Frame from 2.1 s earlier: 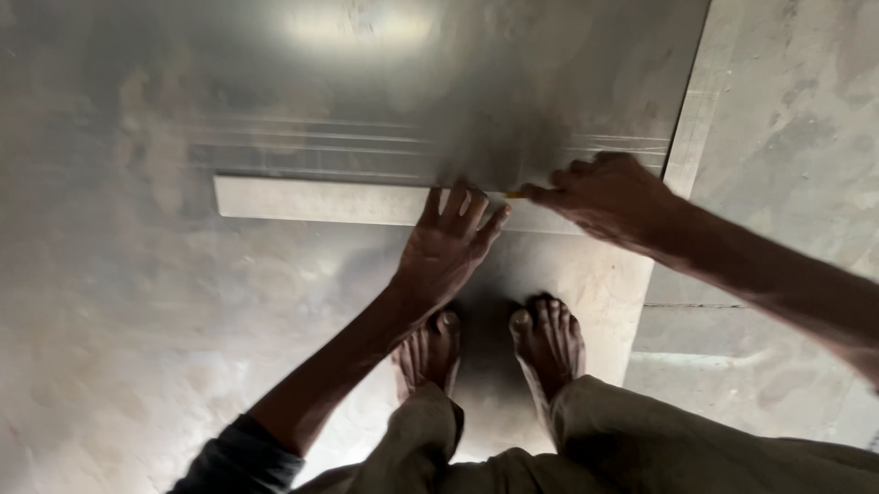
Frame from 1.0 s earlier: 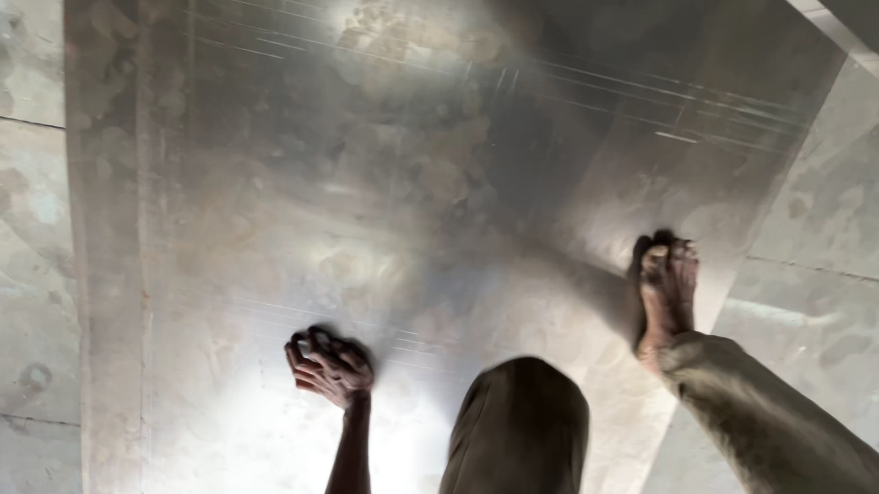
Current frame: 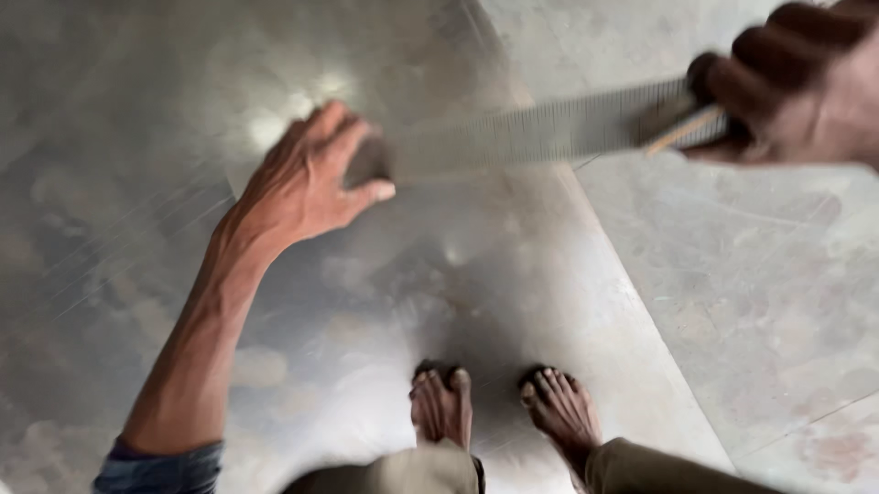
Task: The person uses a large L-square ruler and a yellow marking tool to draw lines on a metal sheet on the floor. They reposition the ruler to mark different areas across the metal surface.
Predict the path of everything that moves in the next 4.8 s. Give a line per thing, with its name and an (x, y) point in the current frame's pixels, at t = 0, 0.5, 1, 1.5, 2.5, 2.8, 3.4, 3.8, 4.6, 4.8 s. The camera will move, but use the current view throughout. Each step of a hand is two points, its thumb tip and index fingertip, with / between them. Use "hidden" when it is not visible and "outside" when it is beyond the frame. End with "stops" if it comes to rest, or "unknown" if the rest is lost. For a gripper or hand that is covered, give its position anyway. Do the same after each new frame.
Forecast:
steel L-square ruler: (536, 134) (502, 276) (510, 272) (508, 271) (504, 275) (502, 275) (505, 275) (508, 284) (489, 286) (485, 288)
yellow marking tool: (683, 129) (540, 251) (580, 277) (571, 281) (564, 283) (564, 284) (564, 283) (584, 288) (537, 305) (527, 304)
left hand: (386, 199)/(365, 131) (342, 393)/(322, 368) (349, 399)/(329, 374) (346, 400)/(325, 374) (323, 416)/(306, 397) (310, 422)/(302, 391) (321, 412)/(311, 392) (321, 404)/(310, 383) (312, 409)/(308, 392) (309, 405)/(305, 389)
right hand: (652, 167)/(676, 111) (555, 295)/(560, 236) (571, 301)/(617, 240) (587, 294)/(610, 241) (584, 294)/(601, 240) (581, 297)/(601, 241) (582, 294)/(604, 239) (589, 297)/(605, 246) (545, 316)/(536, 307) (537, 314)/(533, 302)

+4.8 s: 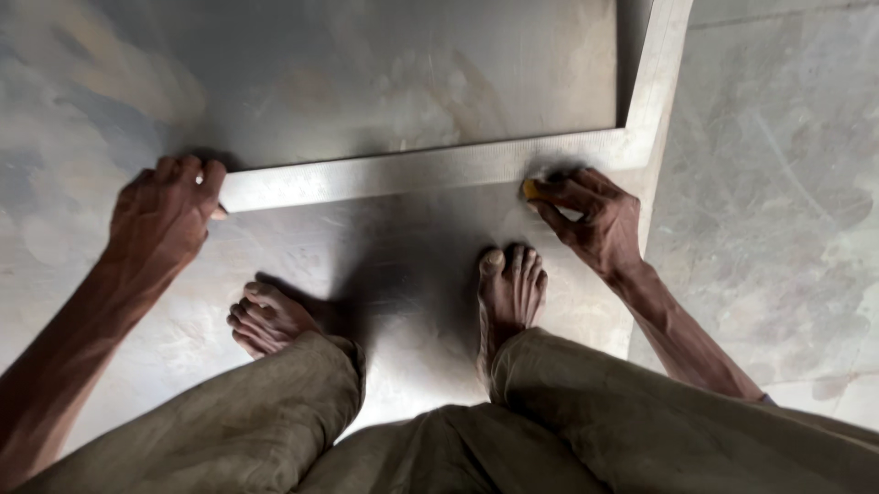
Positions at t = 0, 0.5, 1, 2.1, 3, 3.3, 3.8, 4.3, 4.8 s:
steel L-square ruler: (481, 163) (483, 171) (483, 172) (502, 170) (500, 174) (411, 170) (397, 182) stops
yellow marking tool: (534, 189) (534, 192) (632, 39) (549, 198) (676, 136) (561, 114) (532, 126) (520, 152) (524, 124)
left hand: (207, 193)/(209, 171) (223, 204)/(213, 181) (215, 202)/(211, 176) (225, 202)/(217, 175) (207, 215)/(199, 194) (119, 228)/(98, 201) (108, 240)/(85, 213) stops
right hand: (538, 206)/(542, 190) (537, 202)/(539, 197) (624, 65)/(641, 36) (544, 211)/(545, 193) (635, 159)/(665, 126) (548, 136)/(550, 111) (523, 156)/(544, 123) (535, 144)/(532, 133) (489, 163)/(535, 74)

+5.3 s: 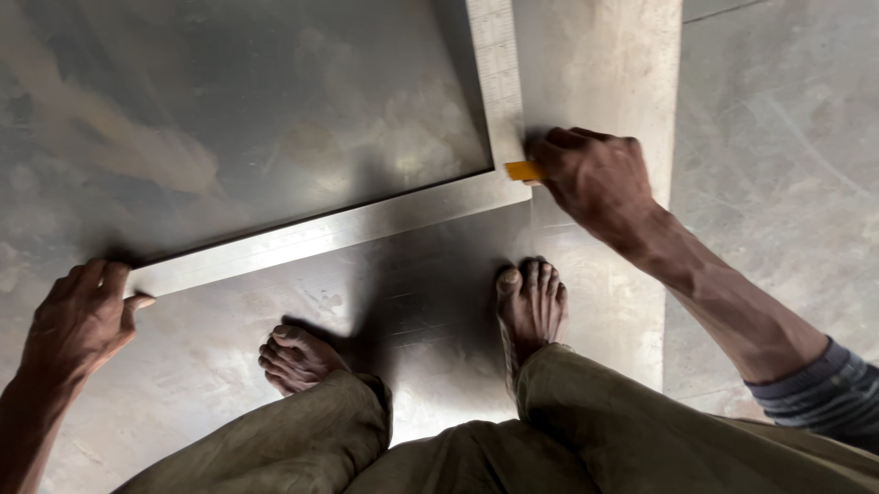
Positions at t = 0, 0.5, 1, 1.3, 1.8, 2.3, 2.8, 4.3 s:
steel L-square ruler: (401, 214) (396, 217) (389, 228) (379, 225) (361, 228) (388, 218) (403, 210) (379, 212)
yellow marking tool: (523, 172) (507, 186) (507, 195) (530, 172) (527, 178) (377, 320) (513, 165) (294, 264)
left hand: (139, 302)/(118, 278) (140, 301)/(119, 282) (125, 297)/(120, 268) (142, 298)/(134, 274) (133, 298)/(120, 276) (133, 291)/(121, 267) (147, 295)/(125, 270) (127, 281)/(118, 256)
right hand: (542, 164)/(538, 153) (540, 160)/(530, 158) (518, 179)/(513, 169) (531, 174)/(539, 171) (507, 188)/(522, 187) (383, 326)/(384, 299) (520, 181)/(535, 176) (302, 272)/(297, 261)

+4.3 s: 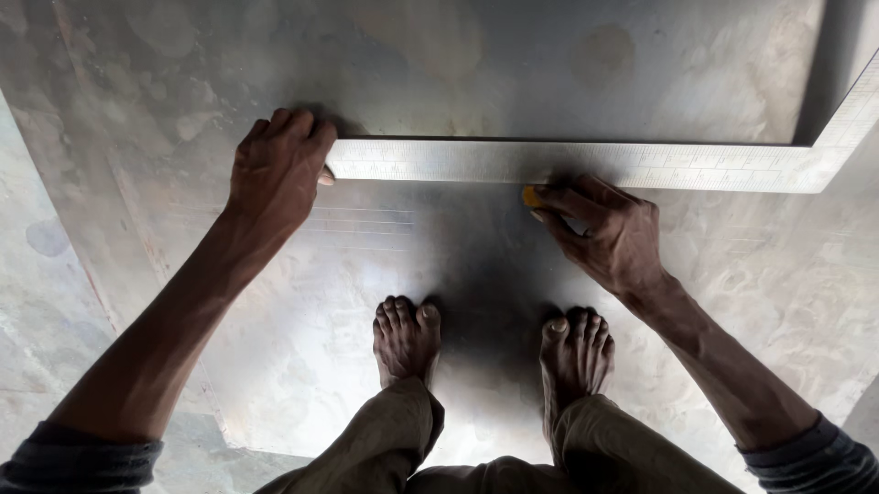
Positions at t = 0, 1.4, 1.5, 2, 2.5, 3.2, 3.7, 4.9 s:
steel L-square ruler: (632, 166) (627, 172) (628, 170) (631, 168) (642, 170) (633, 172) (639, 171) (605, 172)
yellow marking tool: (534, 198) (530, 203) (533, 200) (552, 205) (551, 203) (526, 310) (547, 200) (500, 202)
left hand: (317, 170)/(321, 138) (316, 174)/(320, 151) (321, 178)/(321, 150) (317, 176)/(318, 149) (320, 176)/(321, 148) (321, 175)/(321, 149) (322, 177)/(321, 150) (299, 146)/(302, 157)
right hand: (540, 210)/(542, 195) (536, 214)/(542, 204) (540, 218)/(549, 204) (555, 223)/(554, 205) (552, 220)/(559, 207) (544, 289)/(536, 272) (555, 220)/(563, 217) (503, 216)/(505, 199)

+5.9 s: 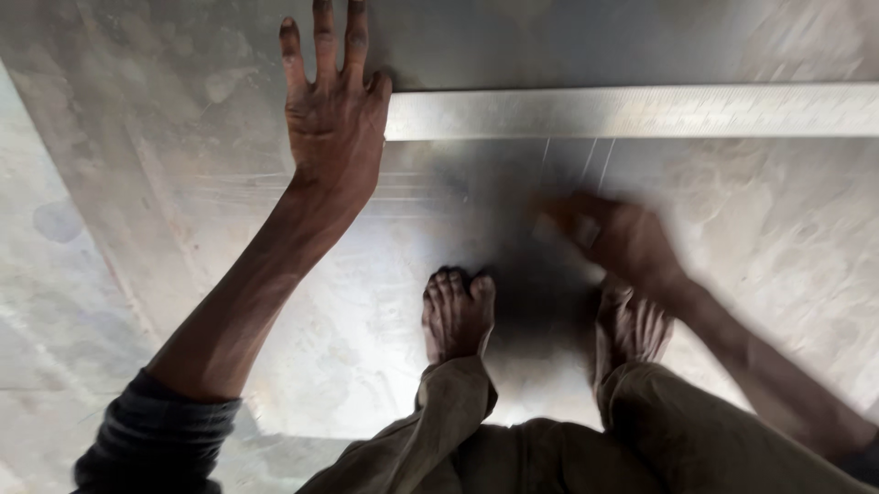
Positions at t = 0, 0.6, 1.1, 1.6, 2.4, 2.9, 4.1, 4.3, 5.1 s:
steel L-square ruler: (646, 111) (641, 102) (697, 108) (695, 108) (450, 112) (393, 131) (418, 116) stops
yellow marking tool: (549, 209) (545, 150) (558, 148) (550, 281) (625, 42) (554, 73) stops
left hand: (327, 111)/(354, 101) (332, 98)/(352, 91) (341, 111)/(357, 99) (348, 113)/(354, 105) (137, 150)/(115, 107) (96, 162)/(84, 133) (82, 144)/(83, 113) (83, 150)/(82, 115) (97, 151)/(83, 114)
right hand: (545, 238)/(544, 219) (561, 177)/(567, 169) (560, 163)/(565, 146) (563, 274)/(555, 251) (622, 70)/(638, 42) (545, 86)/(579, 43) (545, 107)/(578, 84) stops

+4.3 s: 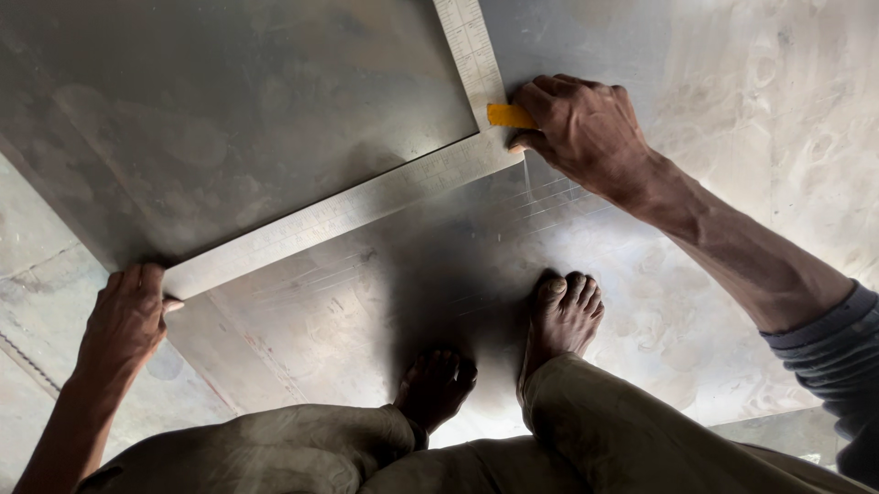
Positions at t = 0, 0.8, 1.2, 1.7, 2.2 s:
steel L-square ruler: (407, 187) (409, 185) (405, 184) (397, 190) (381, 197)
left hand: (165, 306)/(158, 281) (175, 303)/(158, 279) (168, 300)/(154, 279) (167, 308)/(140, 287) (159, 302)/(134, 294)
right hand: (512, 146)/(531, 114) (516, 142)/(533, 109) (514, 144)/(530, 107) (517, 139)/(530, 102) (522, 140)/(545, 95)

